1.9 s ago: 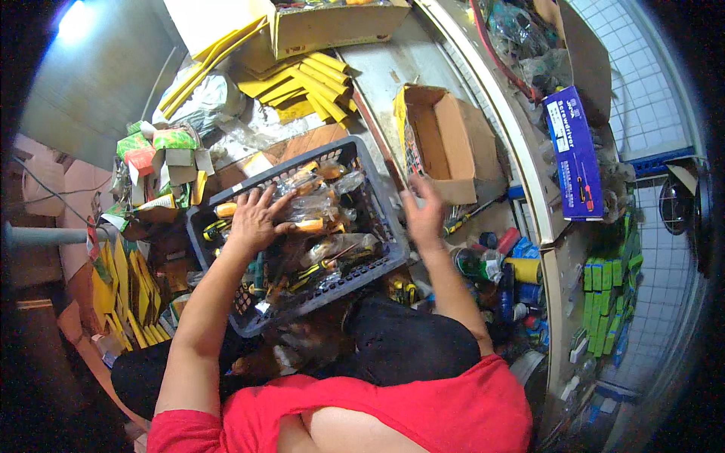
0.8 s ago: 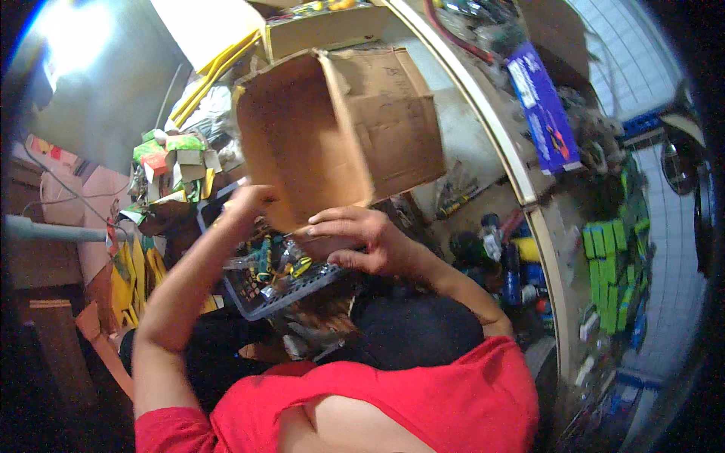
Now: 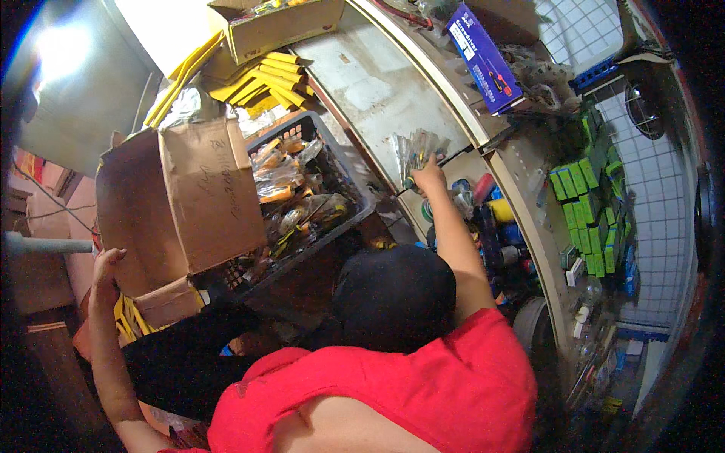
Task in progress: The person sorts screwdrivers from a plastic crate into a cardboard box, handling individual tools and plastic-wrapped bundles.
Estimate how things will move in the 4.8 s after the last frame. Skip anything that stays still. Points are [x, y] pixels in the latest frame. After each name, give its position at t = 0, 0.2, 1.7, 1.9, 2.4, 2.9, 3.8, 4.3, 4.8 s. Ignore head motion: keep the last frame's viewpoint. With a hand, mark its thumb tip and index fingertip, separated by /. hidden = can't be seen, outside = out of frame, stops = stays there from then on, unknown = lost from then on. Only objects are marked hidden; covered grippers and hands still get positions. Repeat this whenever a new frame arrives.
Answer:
open cardboard box with handwritten flap: [179, 210] [176, 190] [221, 147] [237, 140] [257, 156] [262, 202] [221, 251] [224, 247] [235, 242]
bundle of small plastic-wrapped screwdrivers: [417, 156] [424, 158] [421, 155] [422, 156] [389, 172] stops
left hand: [118, 254]/[121, 250] [115, 242]/[120, 241] [154, 175]/[163, 181] [177, 169]/[185, 173] [196, 172]/[207, 173] [207, 222]/[189, 187] [162, 195]/[166, 193] [187, 214]/[189, 209] [196, 222]/[196, 220]
right hand: [415, 172]/[435, 152] [418, 170]/[439, 163] [402, 151]/[440, 148] [400, 151]/[431, 140] [346, 87]/[348, 79] [283, 148]/[296, 148] [228, 177]/[221, 167] [224, 174]/[214, 163] [289, 150]/[271, 114]

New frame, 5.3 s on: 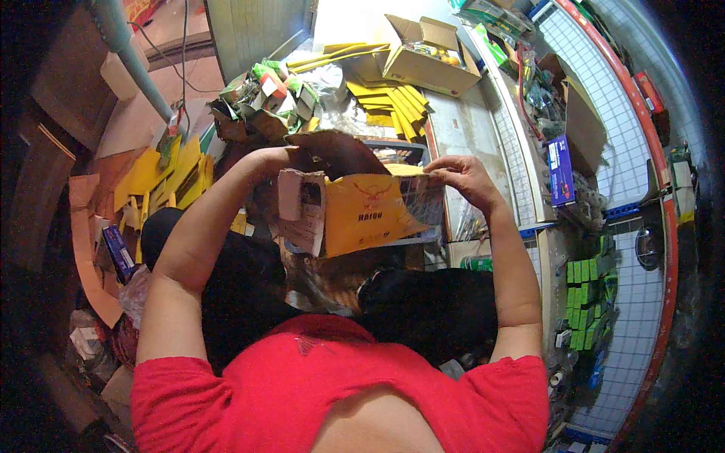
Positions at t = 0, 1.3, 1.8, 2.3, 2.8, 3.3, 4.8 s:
open cardboard box with handwritten flap: [353, 202] [362, 228] [361, 226] [361, 222] [362, 221] [363, 224] [232, 80]
left hand: [312, 176]/[313, 181] [324, 219]/[321, 217] [332, 216]/[322, 209] [334, 216]/[327, 208] [339, 217]/[327, 210] [334, 215]/[324, 212] [219, 117]/[224, 113]
right hand: [433, 176]/[428, 173] [392, 131]/[395, 142] [390, 123]/[397, 137] [392, 121]/[402, 139] [393, 121]/[403, 139] [396, 119]/[406, 138] [459, 145]/[446, 149]

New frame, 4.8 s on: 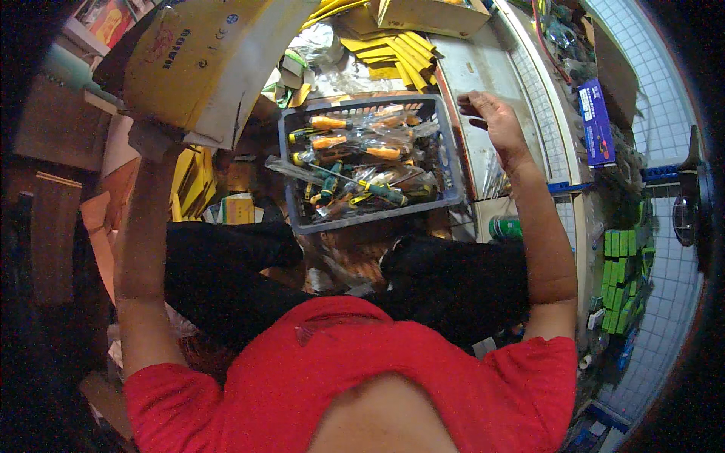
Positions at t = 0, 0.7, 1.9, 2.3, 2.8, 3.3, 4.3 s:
open cardboard box with handwritten flap: [204, 68] [299, 113] [272, 52] [267, 52] [285, 52] [288, 70] [317, 104]
bundle of wrapped orange-handled screwdrivers: [353, 123] hidden [374, 126] [368, 120] [391, 132] [380, 128] hidden
left hand: [199, 109]/[205, 103] [227, 123]/[231, 111] [240, 99]/[243, 86] [238, 107]/[241, 93] [249, 101]/[252, 88] [232, 101]/[236, 87] [252, 81]/[264, 59]
right hand: [474, 94]/[460, 100] [374, 123]/[358, 95] [378, 133]/[380, 119] [366, 118]/[367, 122] [385, 124]/[382, 131] [369, 136]/[369, 122] [428, 67]/[396, 65]

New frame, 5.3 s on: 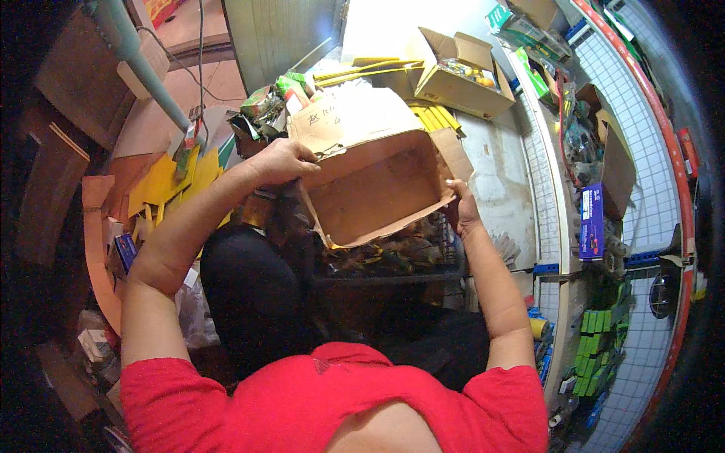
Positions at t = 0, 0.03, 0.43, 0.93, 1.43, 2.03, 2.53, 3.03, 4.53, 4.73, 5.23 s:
open cardboard box with handwritten flap: [374, 176] [374, 175] [364, 164] [358, 165] [350, 170] [216, 158] [256, 160] [260, 166] [263, 163] [270, 160] [285, 162]
bundle of wrapped orange-handled screwdrivers: hidden hidden hidden hidden hidden [381, 197] [381, 215] [377, 206] [381, 219] [384, 219] [394, 198]
left hand: [313, 169]/[309, 164] [312, 168]/[309, 162] [303, 164]/[303, 138] [292, 167]/[295, 144] [278, 175]/[283, 157] [147, 212]/[160, 199] [173, 191]/[188, 183] [176, 190]/[191, 182] [194, 188]/[203, 183] [202, 184]/[212, 179] [212, 183]/[224, 179]
right hand: [448, 182]/[441, 181] [447, 184]/[439, 182] [443, 193]/[432, 185] [428, 211]/[417, 198] [412, 194]/[404, 189] [390, 211]/[395, 188] [383, 219]/[382, 207] [383, 223]/[387, 212] [397, 220]/[387, 208] [387, 219]/[390, 207] [406, 215]/[409, 198]

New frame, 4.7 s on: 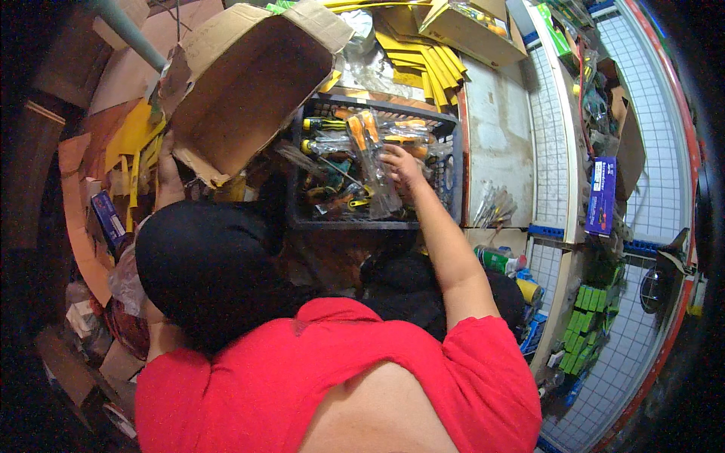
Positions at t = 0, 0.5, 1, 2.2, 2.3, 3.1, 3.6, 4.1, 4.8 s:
open cardboard box with handwritten flap: [249, 93] [265, 94] [285, 122] [186, 117] [193, 117] [266, 113] [259, 121] [262, 118] [271, 116]
bundle of wrapped orange-handled screwdrivers: [374, 159] [386, 136] [311, 129] [189, 158] [196, 158] [262, 169] [255, 170] [259, 163] [272, 164]
wrapped orange-handled screwdriver: hidden hidden hidden [366, 144] [364, 147] [275, 132] [258, 154] [261, 148] [271, 152]
wrapped orange-handled screwdriver: hidden hidden hidden hidden hidden [384, 139] [382, 151] [390, 144] [351, 97]
left hand: [173, 126]/[185, 120] [183, 123]/[197, 118] [215, 120]/[228, 122] [113, 176]/[125, 163] [118, 176]/[130, 163] [183, 146]/[194, 136] [172, 152]/[185, 144] [177, 149]/[189, 140] [204, 135]/[214, 132]
right hand: [377, 159]/[381, 146] [399, 155]/[402, 137] [345, 137]/[331, 120] [380, 146]/[374, 137] [375, 150]/[369, 141] [312, 126]/[300, 119] [392, 167]/[393, 144] [396, 169]/[397, 149] [347, 116]/[333, 107]

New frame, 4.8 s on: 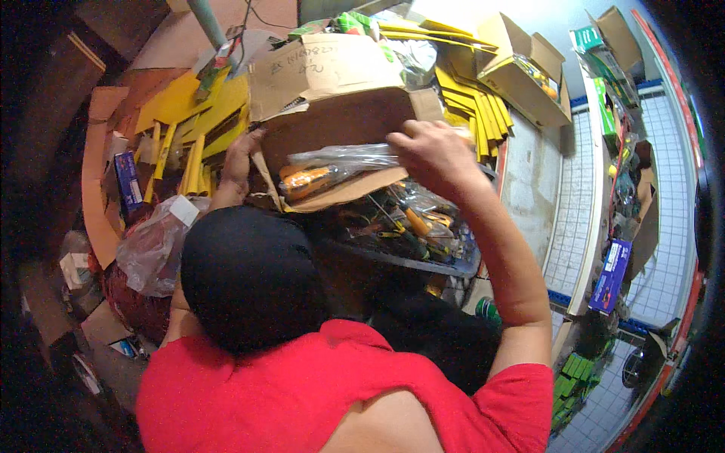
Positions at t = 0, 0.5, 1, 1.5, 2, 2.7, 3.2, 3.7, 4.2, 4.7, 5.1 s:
open cardboard box with handwritten flap: [334, 130] [334, 134] [296, 132] [293, 135] [327, 136] [327, 136] [324, 140] [310, 140] [319, 134] [316, 129] [319, 137]
bundle of wrapped orange-handled screwdrivers: [323, 179] [320, 179] [280, 181] [274, 182] [309, 183] [317, 185] [299, 186] [286, 190] [295, 189] [304, 187] [294, 193]
wrapped orange-handled screwdriver: [325, 166] [322, 166] [281, 170] [274, 171] [310, 170] [317, 172] [299, 175] [286, 178] [295, 177] [301, 174] [294, 180]
wrapped orange-handled screwdriver: [425, 142] [350, 135] [315, 132] [305, 131] [350, 141] hidden hidden hidden hidden hidden hidden
wrapped orange-handled screwdriver: hidden hidden hidden [427, 182] [530, 162] [355, 153] [342, 147] [328, 145] [337, 146] [335, 142] [334, 138]
wrapped orange-handled screwdriver: hidden hidden hidden hidden hidden hidden [429, 188] [430, 190] [455, 176] [345, 150] [330, 166]
left hand: [263, 130]/[272, 129] [250, 141]/[263, 141] [201, 150]/[217, 144] [197, 152]/[212, 146] [231, 144]/[250, 142] [249, 141]/[262, 142] [233, 140]/[249, 141] [224, 145]/[239, 142] [234, 142]/[246, 142] [239, 139]/[251, 140] [232, 145]/[246, 145]
right hand: [413, 157]/[403, 144] [468, 167]/[469, 156] [447, 176]/[449, 164] [435, 196]/[451, 187] [519, 165]/[512, 154] [398, 147]/[397, 118] [451, 184]/[456, 173] [437, 188]/[441, 177] [472, 182]/[471, 176] [371, 138]/[364, 109] [409, 170]/[408, 160]

